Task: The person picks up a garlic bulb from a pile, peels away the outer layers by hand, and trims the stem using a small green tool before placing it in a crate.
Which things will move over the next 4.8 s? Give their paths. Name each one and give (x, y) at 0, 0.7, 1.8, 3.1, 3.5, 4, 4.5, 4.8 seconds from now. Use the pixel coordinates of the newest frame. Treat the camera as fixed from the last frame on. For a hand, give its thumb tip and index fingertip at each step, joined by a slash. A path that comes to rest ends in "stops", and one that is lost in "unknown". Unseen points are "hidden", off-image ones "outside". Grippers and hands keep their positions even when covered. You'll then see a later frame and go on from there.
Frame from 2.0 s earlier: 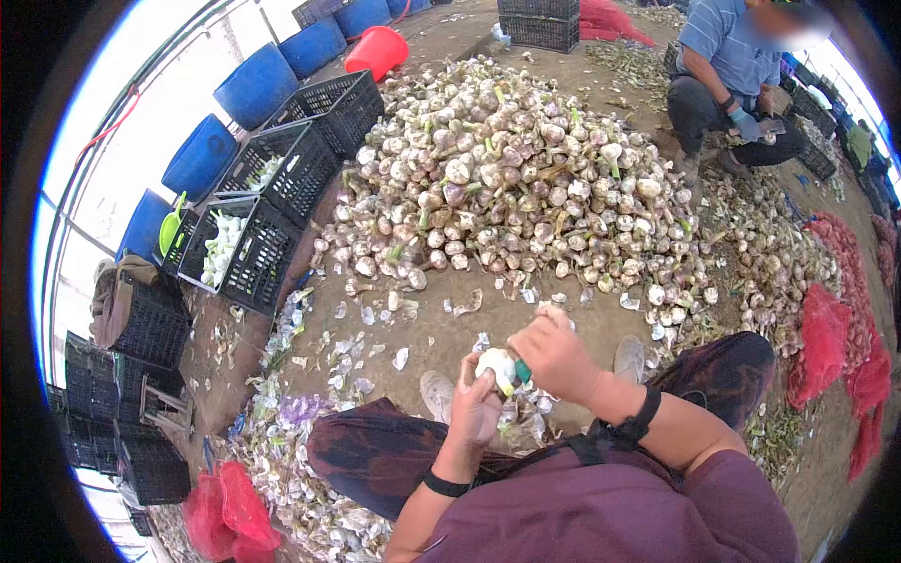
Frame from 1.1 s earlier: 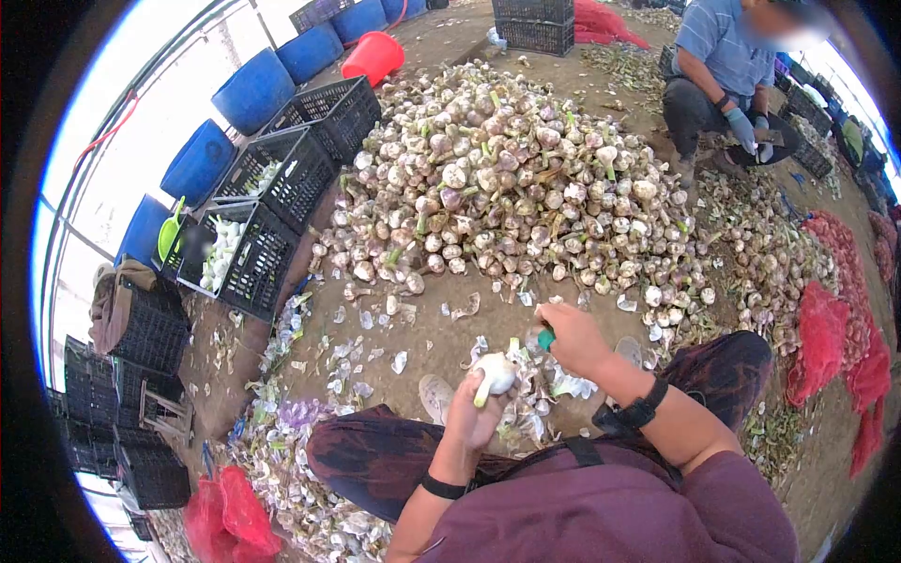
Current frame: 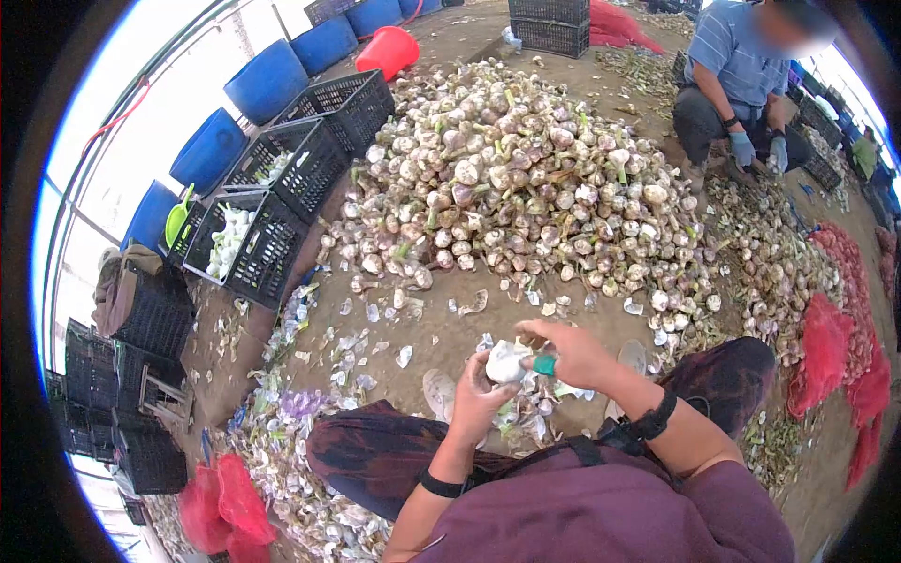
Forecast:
small green trimming tool: (542, 365) (535, 379) hidden (534, 347) (538, 356) (549, 357) (553, 358) (563, 342)
left hand: (519, 387)/(499, 352) (504, 381)/(486, 344) (479, 363)/(453, 347) (525, 371)/(493, 330) (520, 383)/(487, 339) (531, 386)/(502, 343) (486, 352)/(513, 340) (503, 367)/(519, 341)
right hand: (535, 362)/(526, 338) (525, 371)/(504, 339) (554, 371)/(550, 367) (523, 349)/(517, 339) (518, 348)/(518, 354) (528, 348)/(531, 357) (542, 352)/(545, 340) (548, 337)/(539, 327)

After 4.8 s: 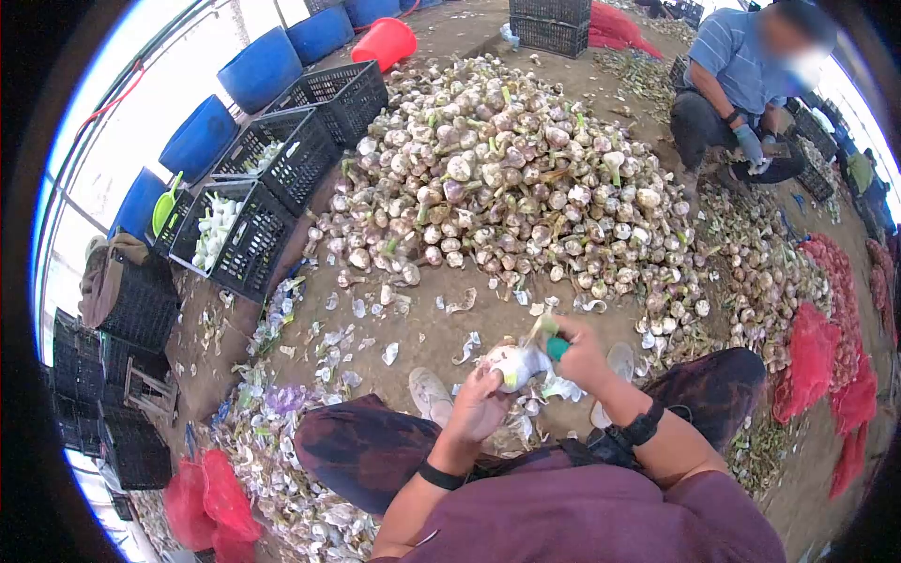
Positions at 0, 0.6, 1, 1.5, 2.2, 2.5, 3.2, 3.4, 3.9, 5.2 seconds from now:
small green trimming tool: (556, 346) (526, 372) (523, 382) (558, 333) (516, 348) (288, 271) (535, 225) (570, 221) (534, 350) (526, 344)
garlic bulb: (507, 367) (489, 361) (492, 371) (523, 394) (509, 366) (204, 183) hidden hidden hidden hidden
garlic bulb: hidden hidden hidden hidden hidden hidden hidden (563, 209) (496, 347) (479, 372)
left hand: (496, 371)/(512, 344) (485, 360)/(497, 348) (485, 370)/(495, 353) (517, 410)/(516, 372) (449, 367)/(421, 356) (434, 379)/(415, 368) (490, 351)/(468, 341) (495, 351)/(477, 344) (508, 355)/(483, 329) (463, 379)/(475, 360)
right hand: (541, 341)/(532, 330) (525, 364)/(516, 350) (524, 363)/(523, 357) (570, 324)/(565, 317) (496, 345)/(490, 345) (279, 266)/(291, 257) (590, 213)/(594, 198) (571, 217)/(584, 199) (511, 351)/(517, 330) (510, 333)/(502, 325)

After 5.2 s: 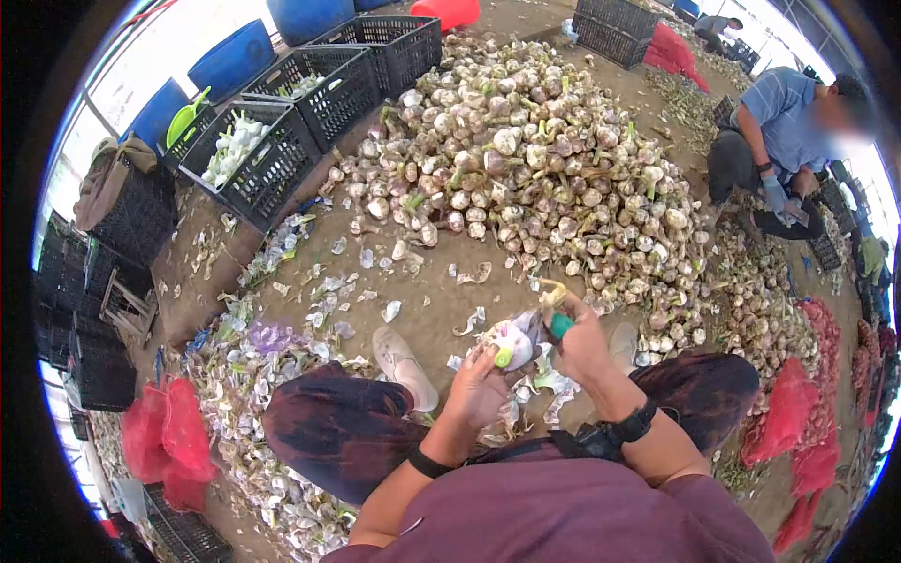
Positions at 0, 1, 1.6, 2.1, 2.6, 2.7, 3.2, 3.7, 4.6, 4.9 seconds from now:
small green trimming tool: (560, 325) (530, 334) (544, 335) (547, 328) (517, 355) (521, 349) (528, 352) (602, 293) (515, 400) (506, 360)
garlic bulb: (508, 345) (492, 329) (502, 340) (489, 341) (483, 345) (489, 343) (488, 330) (457, 346) (442, 338) (449, 337)
left hand: (492, 348)/(504, 331) (502, 343)/(480, 310) (488, 337)/(500, 324) (461, 334)/(486, 328) (478, 344)/(484, 329) (486, 346)/(489, 329) (480, 337)/(474, 323) (433, 333)/(458, 317) (416, 321)/(447, 315) (415, 325)/(452, 316)
right hand: (546, 311)/(541, 301) (512, 322)/(520, 320) (529, 328)/(524, 319) (530, 317)/(535, 292) (521, 342)/(514, 331) (525, 333)/(518, 324) (523, 344)/(520, 333) (586, 284)/(576, 280) (521, 388)/(511, 380) (500, 353)/(488, 334)

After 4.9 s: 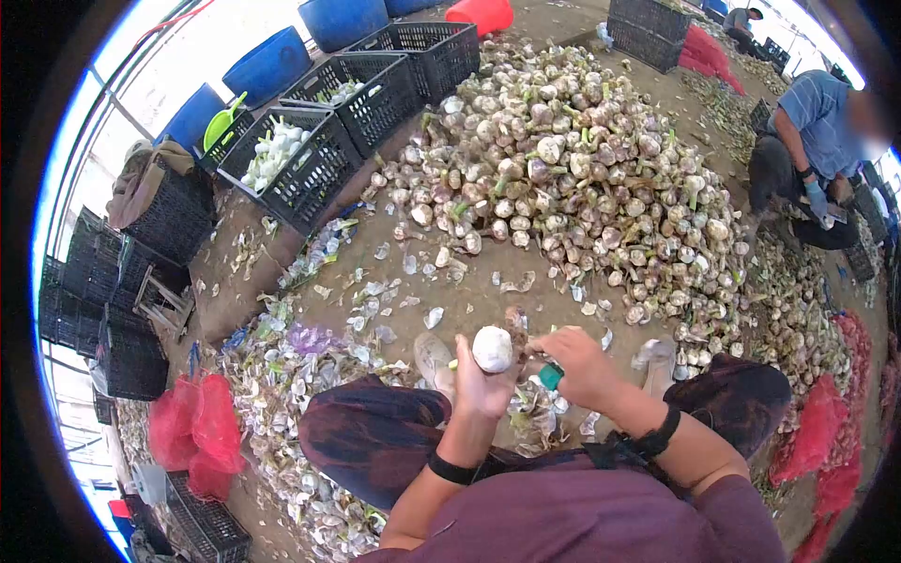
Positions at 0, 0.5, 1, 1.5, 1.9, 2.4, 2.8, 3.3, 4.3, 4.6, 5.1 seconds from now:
small green trimming tool: (549, 374) (517, 364) (421, 223) (476, 275) (517, 314) (560, 354) (574, 350) (585, 364) (607, 312) (588, 337) (557, 375)
garlic bulb: (493, 349) (489, 343) (390, 223) hidden hidden hidden hidden hidden hidden hidden hidden
garlic bulb: hidden hidden hidden (647, 304) (612, 314) (546, 331) (545, 345) (551, 355) (557, 350) (536, 350) (530, 354)
left hand: (459, 336)/(497, 328) (466, 341)/(475, 329) (500, 350)/(465, 339) (517, 357)/(491, 336) (557, 359)/(556, 352) (535, 333)/(535, 326) (550, 366)/(532, 323) (549, 366)/(545, 335) (552, 365)/(548, 332) (516, 343)/(530, 334) (534, 354)/(533, 338)
right hand: (544, 368)/(533, 348) (502, 356)/(499, 332) (401, 210)/(389, 222) (566, 340)/(559, 329) (630, 317)/(635, 307) (545, 350)/(549, 322) (557, 336)/(563, 336) (570, 351)/(580, 337) (596, 302)/(591, 295) (588, 318)/(596, 298) (563, 362)/(561, 353)

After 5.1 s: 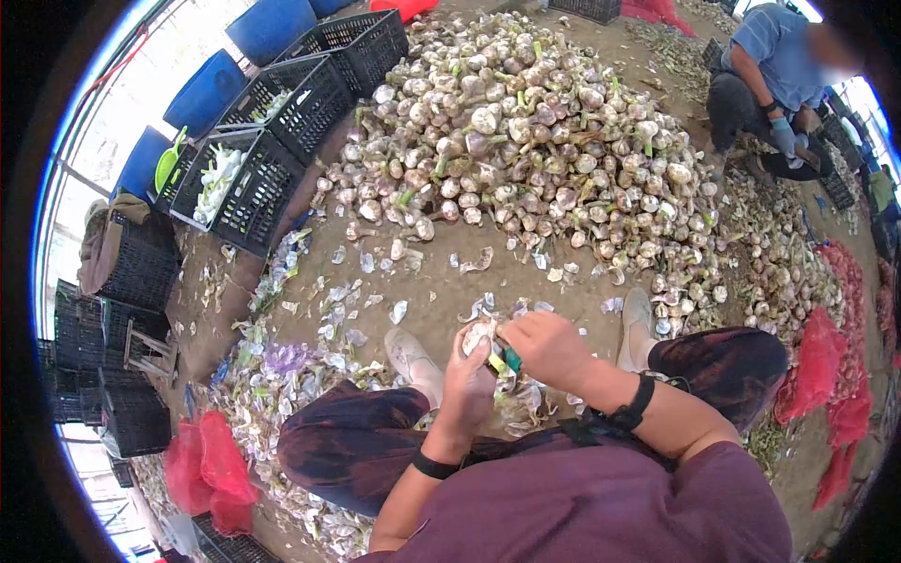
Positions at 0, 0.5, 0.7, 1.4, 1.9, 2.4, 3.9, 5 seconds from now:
small green trimming tool: (511, 359) (530, 345) (537, 339) (511, 338) (273, 226) (604, 297) (535, 328) (542, 345)
garlic bulb: (479, 342) (508, 354) (499, 344) (489, 330) (211, 119) hidden hidden hidden
left hand: (485, 341)/(483, 323) (517, 367)/(507, 339) (514, 359)/(497, 327) (500, 350)/(467, 317) (443, 334)/(449, 325) (495, 331)/(478, 316) (510, 345)/(490, 306) (488, 334)/(487, 318)
right hand: (516, 345)/(512, 335) (571, 303)/(572, 298) (527, 330)/(521, 313) (488, 334)/(483, 319) (276, 225)/(283, 213) (604, 299)/(605, 294) (515, 314)/(515, 317) (530, 333)/(524, 320)

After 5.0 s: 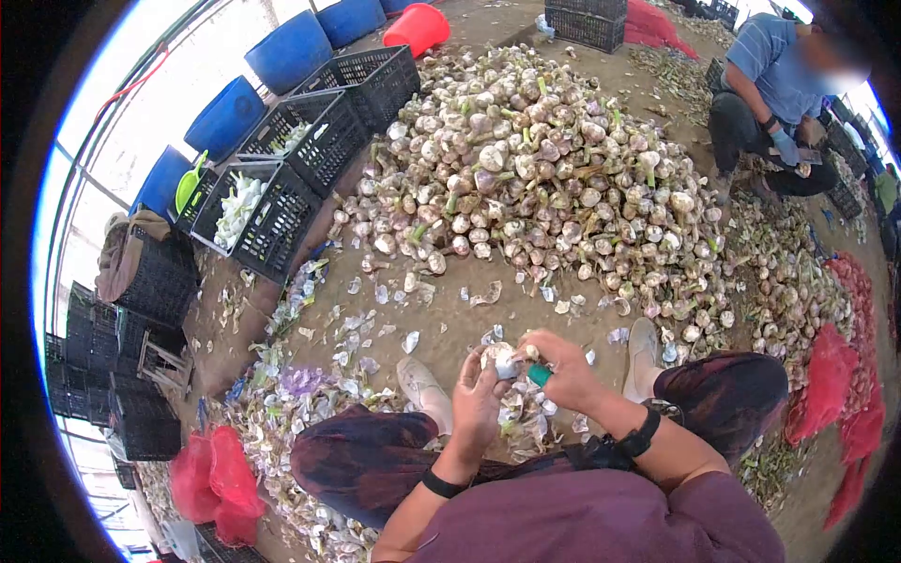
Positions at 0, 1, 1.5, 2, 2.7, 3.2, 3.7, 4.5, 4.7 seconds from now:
small green trimming tool: (538, 374) (542, 361) (520, 378) (548, 353) (532, 355) (523, 356) (369, 272) (515, 333) (540, 343)
garlic bulb: (500, 362) (490, 364) (492, 369) (501, 374) (510, 389) (516, 366) (283, 104) hidden hidden
garlic bulb: hidden hidden hidden hidden hidden hidden hidden (545, 287) (520, 350)
left hand: (488, 363)/(488, 349) (481, 372)/(486, 351) (482, 363)/(493, 357) (504, 377)/(494, 359) (525, 404)/(504, 354) (494, 374)/(459, 347) (462, 366)/(439, 350) (496, 360)/(482, 350) (493, 361)/(475, 347)
right hand: (526, 363)/(521, 351) (531, 355)/(523, 335) (520, 364)/(515, 353) (540, 355)/(532, 346) (557, 342)/(554, 332) (506, 354)/(500, 354) (362, 268)/(363, 267) (541, 312)/(538, 307) (537, 342)/(538, 342)

